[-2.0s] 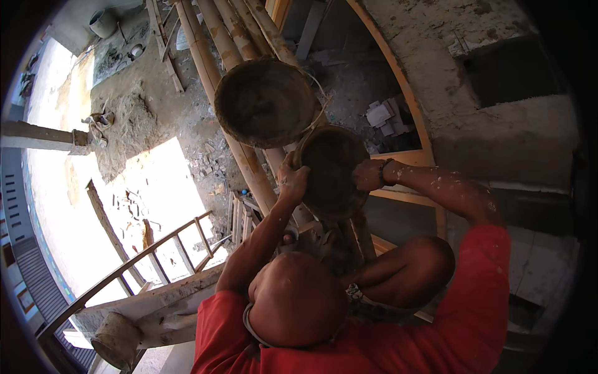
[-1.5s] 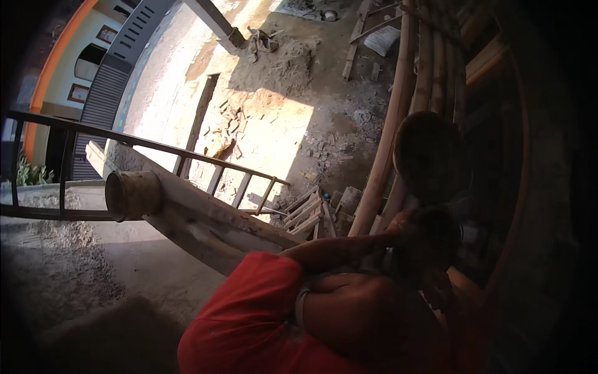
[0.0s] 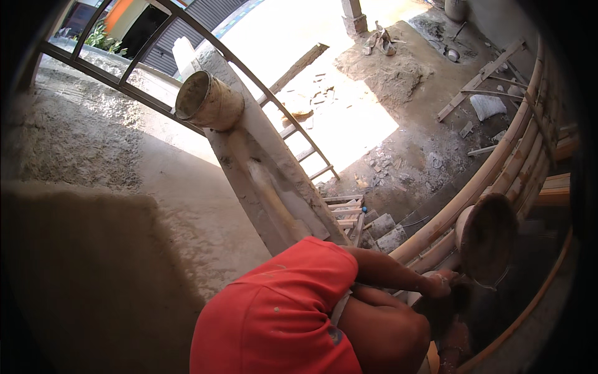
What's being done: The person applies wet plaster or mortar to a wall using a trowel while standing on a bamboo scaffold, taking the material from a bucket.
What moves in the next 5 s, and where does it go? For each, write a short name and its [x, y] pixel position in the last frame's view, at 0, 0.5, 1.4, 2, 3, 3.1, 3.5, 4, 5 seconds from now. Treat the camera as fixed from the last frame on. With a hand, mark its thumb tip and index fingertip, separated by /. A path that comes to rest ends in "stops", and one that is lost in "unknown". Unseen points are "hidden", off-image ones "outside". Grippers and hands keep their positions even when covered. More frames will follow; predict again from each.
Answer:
small metal trowel: hidden hidden [427, 328] [454, 313] [459, 331] [447, 319] hidden hidden hidden
left hand: [449, 290]/[456, 283] [448, 291]/[457, 284] [442, 290]/[453, 275] [447, 291]/[456, 281] [445, 289]/[455, 281] [445, 287]/[455, 278] [447, 289]/[458, 279] [444, 287]/[453, 280] [440, 275]/[449, 264]
right hand: [454, 327]/[456, 325] [430, 328]/[431, 325] [421, 347]/[426, 339] [453, 330]/[458, 326] [456, 330]/[461, 326] [442, 325]/[449, 316] [423, 340]/[434, 334] [442, 315]/[449, 311] [426, 316]/[432, 309]

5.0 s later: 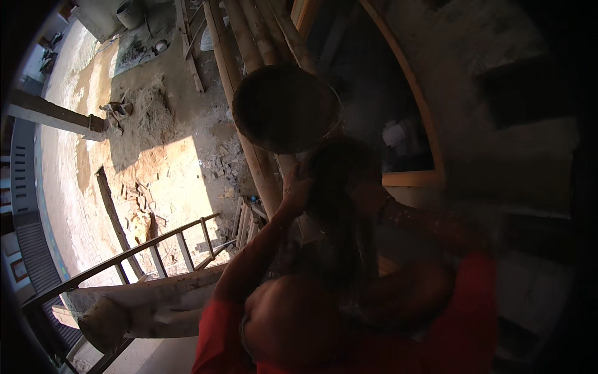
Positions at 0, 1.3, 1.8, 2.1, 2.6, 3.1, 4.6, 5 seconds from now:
small metal trowel: hidden [365, 190] [350, 203] [370, 173] [347, 197] [359, 186] [356, 177] [363, 182]
left hand: [310, 179]/[305, 163] [329, 182]/[321, 163] [329, 182]/[327, 165] [322, 181]/[316, 164] [323, 181]/[324, 165] [329, 184]/[329, 167] [326, 188]/[315, 176] [324, 187]/[320, 181]
right hand: [353, 201]/[349, 191] [374, 203]/[369, 195] [366, 218]/[361, 212] [388, 187]/[385, 182] [362, 218]/[361, 213] [377, 203]/[377, 199] [372, 196]/[371, 190] [389, 200]/[381, 192]

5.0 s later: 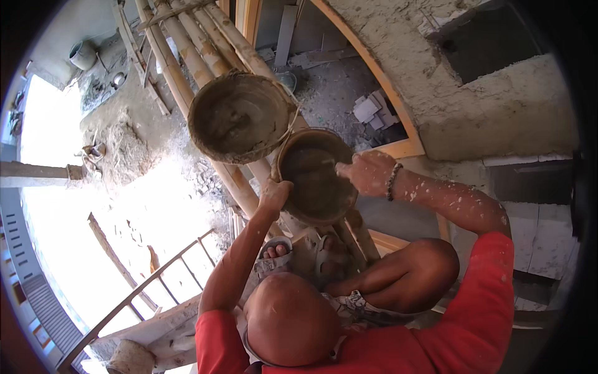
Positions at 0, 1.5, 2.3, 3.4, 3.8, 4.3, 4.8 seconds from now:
small metal trowel: [325, 168] hidden [352, 169] [245, 120] [249, 128] [248, 134] [243, 128]
left hand: [290, 184]/[286, 178] [291, 187]/[292, 179] [293, 184]/[287, 175] [288, 186]/[251, 163] stops
right hand: [357, 179]/[346, 173] [345, 200]/[337, 192] [374, 176]/[364, 164] [261, 123]/[263, 119] [258, 133]/[262, 130] [258, 136]/[262, 133] [259, 130]/[257, 124]

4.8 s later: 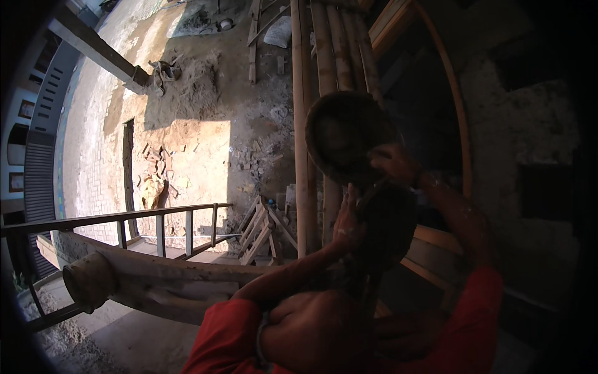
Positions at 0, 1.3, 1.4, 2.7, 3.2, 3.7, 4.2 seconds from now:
small metal trowel: [360, 150] hidden hidden hidden hidden [395, 230] [396, 236]
left hand: [361, 222]/[347, 185] [362, 216]/[359, 199] [363, 218]/[361, 202] [366, 223]/[363, 204] [371, 224]/[366, 201] [367, 224]/[358, 197] [375, 227]/[371, 205]
right hand: [375, 162]/[372, 154] [405, 260]/[403, 246] [401, 254]/[400, 241] [403, 265]/[403, 255] [397, 266]/[394, 256] [403, 248]/[400, 240] [409, 265]/[406, 253]

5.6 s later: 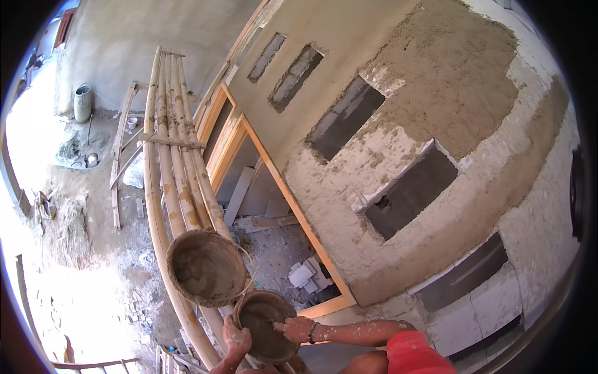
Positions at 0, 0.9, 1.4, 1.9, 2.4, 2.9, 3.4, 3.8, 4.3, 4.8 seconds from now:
small metal trowel: [267, 324] [274, 330] [269, 308] [271, 322] [274, 341] [273, 315] [282, 307] [265, 334] [269, 331] [274, 321]
left hand: [243, 329]/[235, 320] [243, 329]/[235, 320] [243, 329]/[236, 319] [244, 329]/[233, 318] [246, 328]/[235, 317] [243, 329]/[234, 320] [235, 327]/[223, 315] stops
right hand: [285, 333]/[277, 326] [291, 338]/[287, 334] [294, 324]/[285, 314] [298, 329]/[285, 322] [288, 345]/[281, 339] [292, 328]/[288, 321] [294, 319]/[288, 315] [278, 345]/[275, 342] [283, 342]/[277, 336] [286, 335]/[283, 324]

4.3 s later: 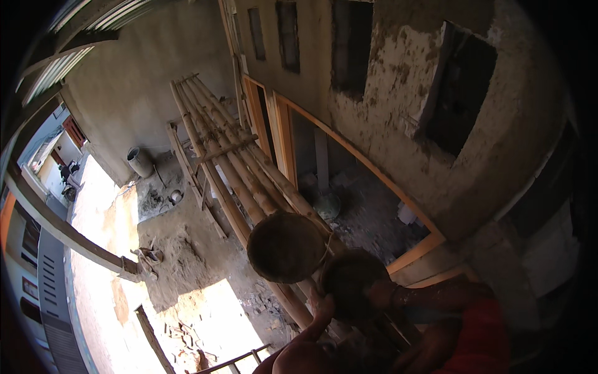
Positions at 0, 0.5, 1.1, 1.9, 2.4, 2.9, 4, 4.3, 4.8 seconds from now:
small metal trowel: [361, 291] [364, 280] [366, 281] [360, 303] [361, 290] [367, 267] [359, 295] [363, 268] [364, 299]
left hand: [328, 295]/[317, 287] [330, 295]/[318, 285] [331, 295]/[319, 286] [336, 293]/[335, 296] [336, 293]/[333, 294] [337, 298]/[334, 292] [337, 291]/[335, 284] [336, 294]/[334, 290] [340, 291]/[336, 287]
right hand: [374, 300]/[370, 294] [376, 292]/[374, 280] [379, 291]/[376, 285] [374, 308]/[371, 304] [373, 296]/[370, 291] [380, 276]/[378, 270] [370, 302]/[366, 297] [375, 273]/[371, 267] [374, 304]/[372, 298]

